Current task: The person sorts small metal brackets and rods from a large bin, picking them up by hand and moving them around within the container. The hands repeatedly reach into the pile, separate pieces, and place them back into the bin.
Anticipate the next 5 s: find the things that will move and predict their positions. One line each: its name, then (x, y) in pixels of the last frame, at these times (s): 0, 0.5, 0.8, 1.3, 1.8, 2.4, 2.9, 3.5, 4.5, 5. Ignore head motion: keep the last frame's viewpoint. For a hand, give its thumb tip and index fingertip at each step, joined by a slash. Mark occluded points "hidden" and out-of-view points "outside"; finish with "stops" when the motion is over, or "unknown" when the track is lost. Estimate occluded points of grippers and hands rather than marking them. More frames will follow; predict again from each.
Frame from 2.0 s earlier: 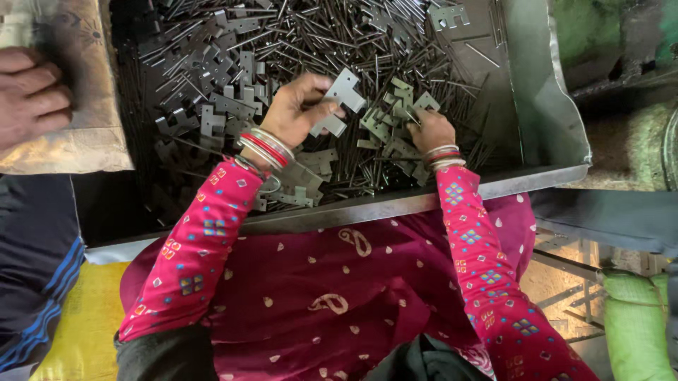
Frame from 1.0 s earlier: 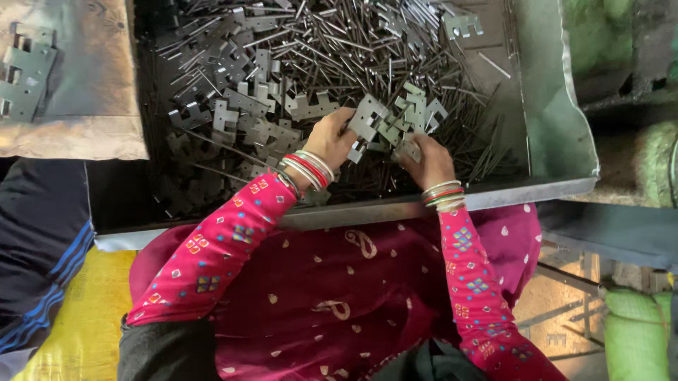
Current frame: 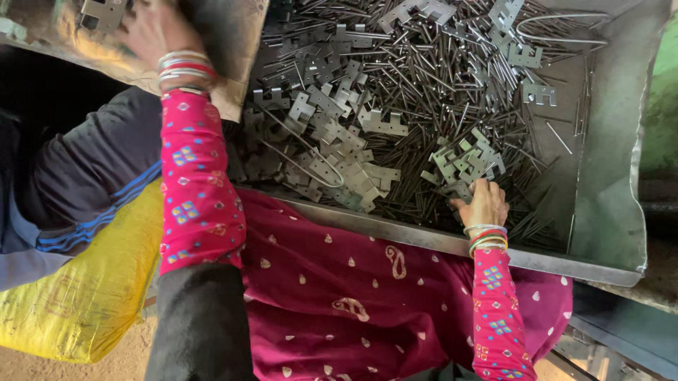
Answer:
notched steel hinge plate: (382, 122) (391, 117) (390, 121) (451, 120) (440, 126) (299, 73) (161, 21) (161, 21) (161, 21) hidden
notched steel hinge plate: hidden (468, 187) (512, 200) (440, 157) (479, 187) hidden hidden hidden hidden hidden
notched steel hinge plate: hidden hidden hidden hidden hidden hidden (438, 168) (495, 162) (450, 167) hidden
notched steel hinge plate: hidden hidden hidden hidden hidden (381, 179) (381, 179) hidden (435, 163) hidden
left hand: (155, 7)/(153, 2) (390, 137)/(390, 128) (386, 128)/(388, 121) (433, 109)/(439, 109) (438, 123)/(437, 114) (261, 17)/(261, 20) (336, 33)/(328, 44) (390, 170)/(388, 168) (447, 174)/(439, 154) (315, 41)/(316, 44)
right hand: (454, 202)/(474, 190) (456, 192)/(464, 186) (516, 183)/(503, 180) (429, 166)/(440, 159) (492, 166)/(476, 159) (424, 177)/(433, 170) (425, 173)/(431, 166) (488, 155)/(480, 157) (469, 161)/(447, 160) (437, 172)/(450, 161)

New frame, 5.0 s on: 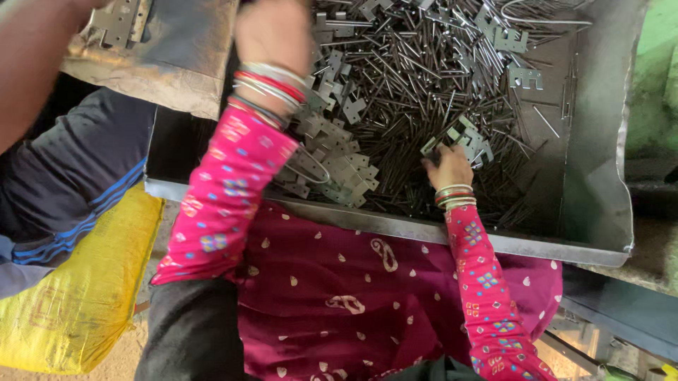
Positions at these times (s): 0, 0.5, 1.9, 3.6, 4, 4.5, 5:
notched steel hinge plate: (432, 151) (434, 150) (440, 134) hidden hidden hidden hidden
notched steel hinge plate: hidden hidden hidden (476, 139) (528, 171) (458, 151) (510, 180)
notched steel hinge plate: hidden hidden hidden hidden hidden (390, 142) (398, 116)
left hand: (291, 30)/(293, 33) (274, 10)/(268, 11) (412, 104)/(402, 92) unknown
right hand: (425, 160)/(437, 148) (425, 161)/(437, 153) (429, 134)/(436, 135) (475, 146)/(483, 143) (551, 171)/(533, 157) (444, 159)/(457, 158) (520, 164)/(506, 168)

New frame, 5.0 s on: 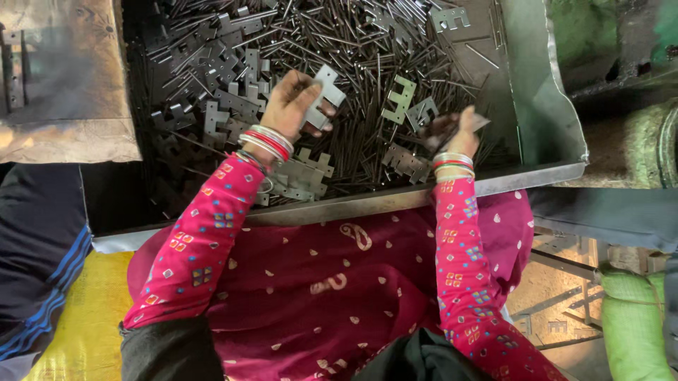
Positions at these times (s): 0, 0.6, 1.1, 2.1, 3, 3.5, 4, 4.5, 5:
notched steel hinge plate: (458, 129) (388, 133) hidden hidden hidden hidden hidden hidden hidden
notched steel hinge plate: (321, 97) (299, 37) hidden hidden hidden hidden hidden hidden hidden
notched steel hinge plate: hidden hidden hidden (316, 129) (333, 103) (240, 52) hidden hidden hidden
notched steel hinge plate: (407, 163) (402, 158) (399, 156) (393, 128) (437, 125) (373, 136) hidden hidden hidden
notched steel hinge plate: hidden hidden hidden hidden hidden hidden (304, 137) (317, 126) (334, 112)
notched steel hinge plate: hidden hidden hidden hidden (402, 162) (402, 163) (402, 165) (427, 138) (394, 147)
left hand: (318, 86)/(319, 89) (284, 72)/(278, 73) (108, 20)/(96, 26) (299, 124)/(296, 115) (332, 98)/(334, 95) (242, 76)/(238, 57) (159, 34)/(152, 38) (301, 133)/(299, 132) (331, 111)/(322, 111)
right hand: (462, 111)/(451, 119) (378, 135)/(384, 126) (400, 159)/(406, 146) (389, 140)/(399, 132) (439, 108)/(428, 111) (365, 138)/(375, 125) (395, 151)/(409, 144) (445, 119)/(436, 117) (392, 158)/(398, 149)

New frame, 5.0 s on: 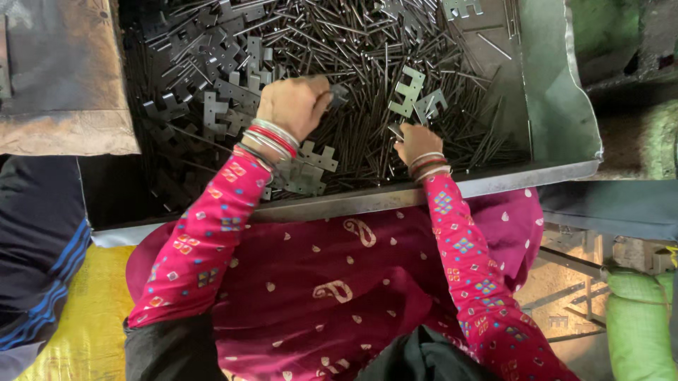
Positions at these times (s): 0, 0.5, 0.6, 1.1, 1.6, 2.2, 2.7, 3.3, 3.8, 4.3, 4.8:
notched steel hinge plate: (335, 95) (315, 49) (343, 80) (217, 9) hidden hidden hidden hidden hidden hidden hidden
notched steel hinge plate: (397, 132) (445, 116) (414, 130) (402, 106) hidden hidden hidden hidden hidden hidden hidden
greenish notched hinge plate: (407, 91) (407, 91) (407, 91) (407, 91) (407, 77) (440, 88) (433, 84) (402, 130) hidden hidden hidden
notched steel hinge plate: hidden hidden hidden (322, 152) (322, 152) hidden hidden (335, 99) hidden hidden hidden
notched steel hinge plate: (429, 106) (429, 106) (429, 106) (429, 106) (429, 106) (429, 106) (429, 106) (429, 106) (412, 107) (421, 94) (467, 74)
left hand: (332, 94)/(322, 94) (313, 56)/(314, 43) (346, 89)/(336, 76) (216, 38)/(215, 39) (188, 26)/(186, 35) (327, 163)/(329, 148) (339, 133)/(334, 131) (348, 98)/(336, 82) (160, 32)/(163, 40) unknown
right hand: (395, 144)/(401, 135) (449, 98)/(437, 100) (424, 107)/(408, 107) (384, 109)/(395, 96) (399, 98)/(408, 90) (474, 106)/(480, 95) (422, 89)/(421, 80) (413, 107)/(397, 106) (397, 112)/(412, 98) (422, 99)/(427, 94) (485, 106)/(487, 90)

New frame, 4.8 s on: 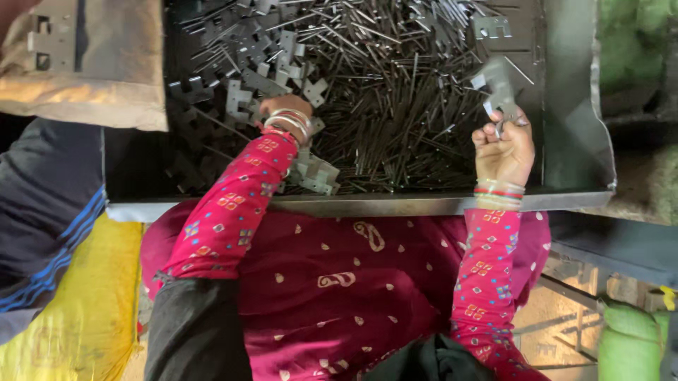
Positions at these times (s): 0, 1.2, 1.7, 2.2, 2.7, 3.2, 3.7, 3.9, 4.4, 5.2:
notched steel hinge plate: (496, 91) (422, 128) (432, 74) hidden hidden hidden hidden hidden hidden hidden
notched steel hinge plate: hidden hidden hidden (427, 20) (469, 41) (431, 31) (470, 59) (444, 98) (440, 34) hidden
notched steel hinge plate: hidden hidden hidden hidden hidden (356, 115) (332, 56) (352, 73) (365, 61) hidden
left hand: (297, 127)/(293, 118) (403, 129)/(385, 108) outside/(195, 5) outside (312, 119)/(308, 111) (356, 110)/(353, 92) (321, 50)/(333, 38) (345, 72)/(345, 60) (351, 85)/(352, 52) (315, 68)/(320, 45)
right hand: (507, 125)/(510, 110) (427, 118)/(402, 121) (419, 73)/(426, 62) (419, 28)/(424, 10) (505, 28)/(500, 32) (412, 37)/(420, 34) (460, 44)/(457, 45) (452, 74)/(440, 72) (429, 25)/(427, 29) (449, 25)/(451, 21)

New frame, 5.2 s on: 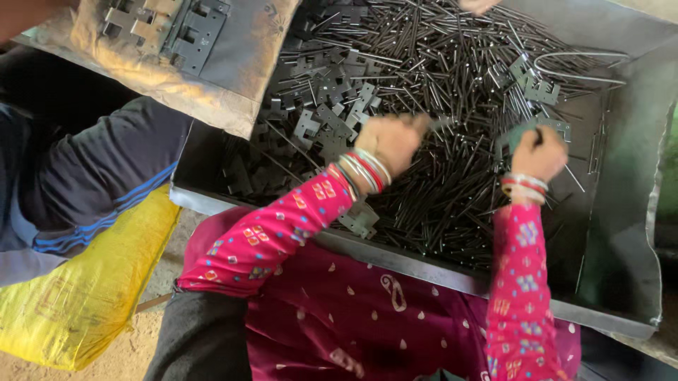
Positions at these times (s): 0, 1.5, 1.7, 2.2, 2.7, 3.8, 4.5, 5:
notched steel hinge plate: (519, 138) (460, 165) (418, 143) (489, 198) hidden hidden hidden hidden
notched steel hinge plate: hidden hidden (401, 184) (410, 141) (435, 173) hidden hidden hidden
left hand: (406, 138)/(418, 121) (381, 167)/(381, 156) (406, 182)/(407, 162) (419, 122)/(421, 125) (414, 180)/(420, 156) (371, 225)/(369, 217) (396, 189)/(397, 169) (391, 194)/(392, 191)
right hand: (531, 132)/(533, 129) (449, 161)/(455, 155) (421, 155)/(428, 143) (496, 183)/(481, 174) (438, 221)/(427, 207) (404, 239)/(413, 229) (428, 244)/(436, 235) outside

